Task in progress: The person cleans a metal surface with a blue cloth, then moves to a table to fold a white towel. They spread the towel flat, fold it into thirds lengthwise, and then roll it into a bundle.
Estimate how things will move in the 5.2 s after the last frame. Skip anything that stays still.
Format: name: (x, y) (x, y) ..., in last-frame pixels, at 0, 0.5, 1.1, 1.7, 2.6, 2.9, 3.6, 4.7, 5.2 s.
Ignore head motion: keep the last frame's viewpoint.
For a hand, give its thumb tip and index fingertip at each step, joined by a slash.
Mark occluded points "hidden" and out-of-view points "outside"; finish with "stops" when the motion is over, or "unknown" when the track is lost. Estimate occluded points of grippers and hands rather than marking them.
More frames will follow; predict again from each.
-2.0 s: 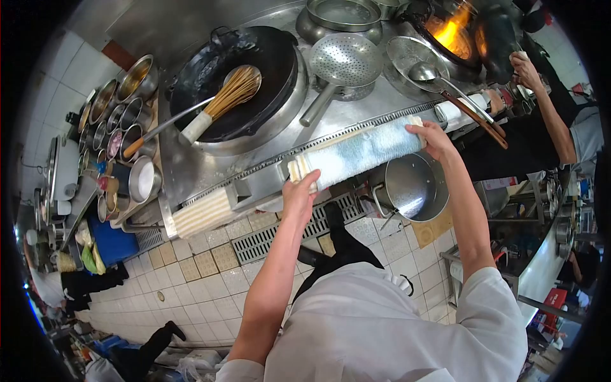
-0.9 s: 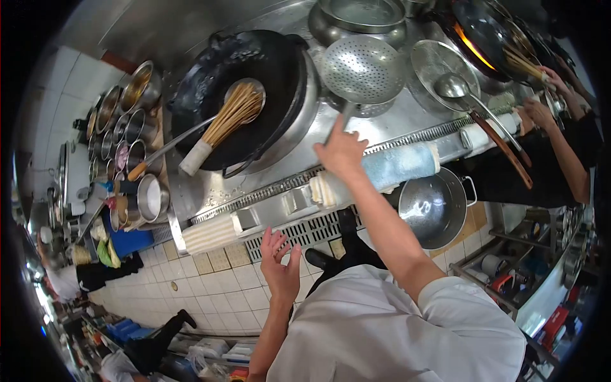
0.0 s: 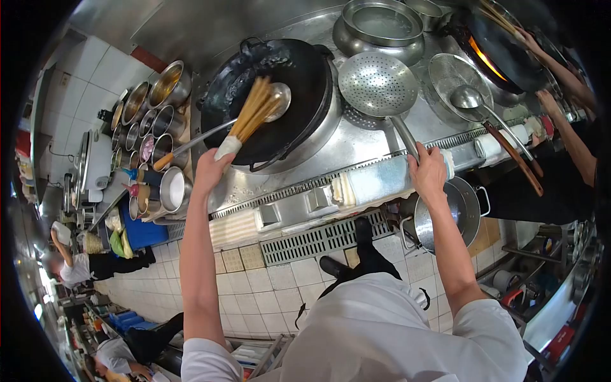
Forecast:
bamboo wok brush: (246, 120) (346, 170) (375, 155) (362, 150) (363, 150) (363, 150) (363, 150) hidden hidden
steel ladle with wooden handle: (212, 133) (212, 133) (212, 133) (216, 128) (316, 117) (389, 151) (409, 151) hidden hidden
left hand: (231, 154)/(223, 149) (306, 217)/(355, 229) (319, 250)/(326, 243) (178, 157)/(171, 147) (345, 195)/(349, 197) (384, 216)/(381, 189) (316, 284)/(309, 275) outside outside
right hand: (412, 156)/(420, 141) (350, 213)/(317, 203) (382, 162)/(384, 168) (375, 169)/(390, 151) (330, 243)/(334, 212) (384, 222)/(389, 216) (418, 203)/(405, 221) (323, 274)/(329, 269) (222, 296)/(222, 294)

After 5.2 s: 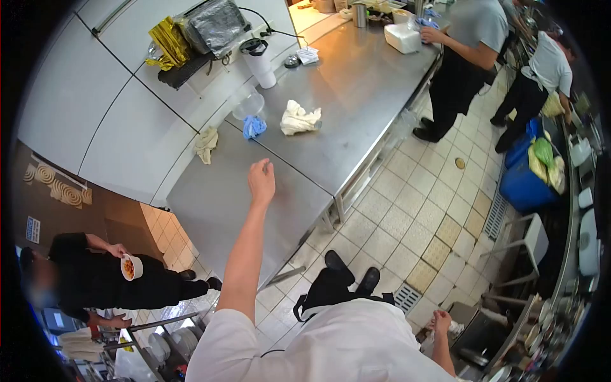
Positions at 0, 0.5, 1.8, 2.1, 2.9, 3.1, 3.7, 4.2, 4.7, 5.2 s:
small blue cloth: (254, 127) (254, 127) (289, 161) (296, 179) (285, 202) (262, 197) (273, 222) (266, 217) stops
left hand: (271, 162)/(268, 157) (252, 133)/(249, 134) (274, 159)/(280, 153) (271, 153)/(266, 146) (243, 231)/(240, 229) (217, 227)/(218, 226) (279, 264)/(276, 263) (239, 239)/(238, 238) (236, 240)/(230, 240) (269, 228)/(251, 213)
right hand: (435, 309)/(435, 310) (424, 252)/(424, 252) (283, 145)/(269, 134) (274, 155)/(268, 156) (275, 141)/(274, 144) (260, 141)/(262, 142) (320, 195)/(314, 197) (274, 176)/(272, 176) (268, 172)/(263, 169) (295, 238)/(277, 208)

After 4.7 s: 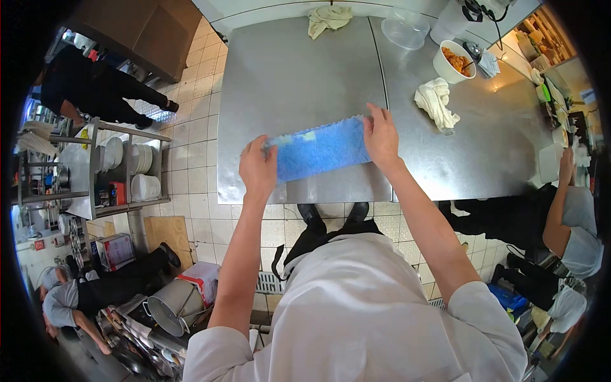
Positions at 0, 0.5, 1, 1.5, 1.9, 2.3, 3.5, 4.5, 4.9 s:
small blue cloth: (320, 149) (324, 154) (321, 163) (311, 158) (309, 157) (305, 158) (356, 302) outside (235, 379)
left hand: (272, 144)/(265, 136) (315, 165)/(313, 133) (344, 208)/(353, 186) (319, 189)/(318, 178) (286, 155)/(280, 154) (282, 153)/(276, 150) (365, 277)/(378, 275) outside (231, 373)/(233, 375)
right hand: (368, 115)/(367, 107) (328, 199)/(341, 157) (352, 216)/(354, 181) (353, 168)/(344, 161) (311, 133)/(307, 127) (310, 134)/(303, 117) (369, 326)/(366, 329) (197, 331)/(199, 327) (183, 303)/(184, 298)

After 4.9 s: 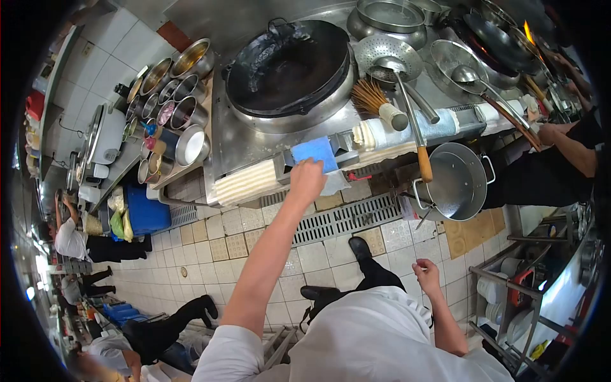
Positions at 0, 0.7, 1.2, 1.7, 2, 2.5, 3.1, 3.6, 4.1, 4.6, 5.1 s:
left hand: (320, 173)/(319, 165) (344, 191)/(323, 159) (260, 347)/(255, 346) outside outside unknown
right hand: (414, 263)/(416, 261) (411, 259)/(415, 256) (350, 231)/(355, 229) (283, 280)/(287, 276) (295, 242)/(295, 242) (198, 302)/(201, 298) (207, 310)/(210, 307) (212, 379)/(213, 379) outside outside outside

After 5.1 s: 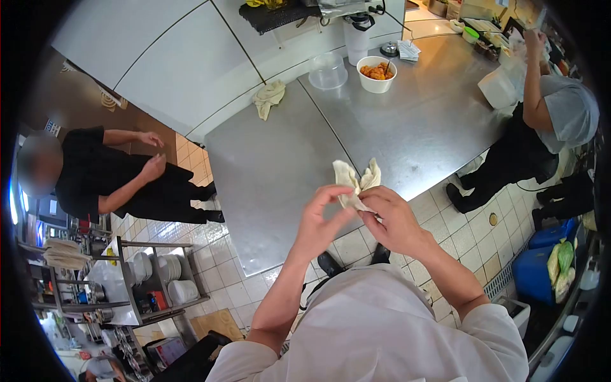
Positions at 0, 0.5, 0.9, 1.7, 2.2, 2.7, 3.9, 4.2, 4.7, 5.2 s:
white towel with blue tag: (356, 184) (327, 204) (256, 127) (263, 134) (277, 150) (285, 159) (202, 171) (235, 202) (292, 197) (281, 193)
left hand: (348, 205)/(345, 189) (293, 151)/(294, 144) (126, 86)/(142, 78) (168, 130)/(181, 129) unknown
right hand: (365, 211)/(363, 203) (352, 202)/(351, 159) (346, 112)/(345, 92) (346, 92)/(365, 71) unknown

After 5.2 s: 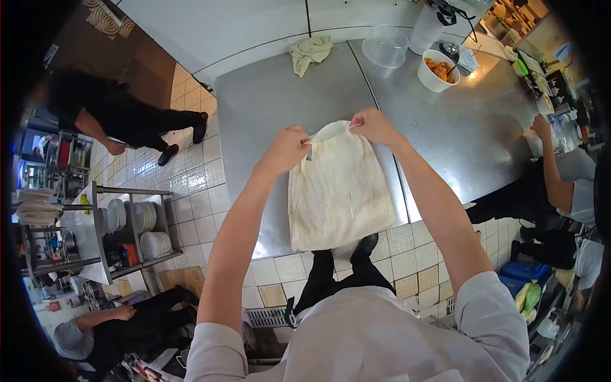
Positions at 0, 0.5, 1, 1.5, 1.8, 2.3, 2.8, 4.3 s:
white towel with blue tag: (339, 191) (340, 191) (366, 262) (434, 210) (454, 196) (481, 201) (417, 215) (370, 121)
left hand: (309, 143)/(304, 142) (295, 151)/(293, 149) (263, 262)/(278, 261) (340, 243)/(351, 238) (342, 210)/(348, 205) (384, 253)/(389, 245) (297, 223)/(298, 219) (41, 131)/(47, 102)
right hand: (352, 127)/(353, 125) (368, 130)/(368, 127) (433, 225)/(433, 223) (519, 177)/(517, 167) (558, 165)/(556, 152) (561, 152)/(557, 142) (517, 163)/(516, 155) (526, 46)/(518, 35)

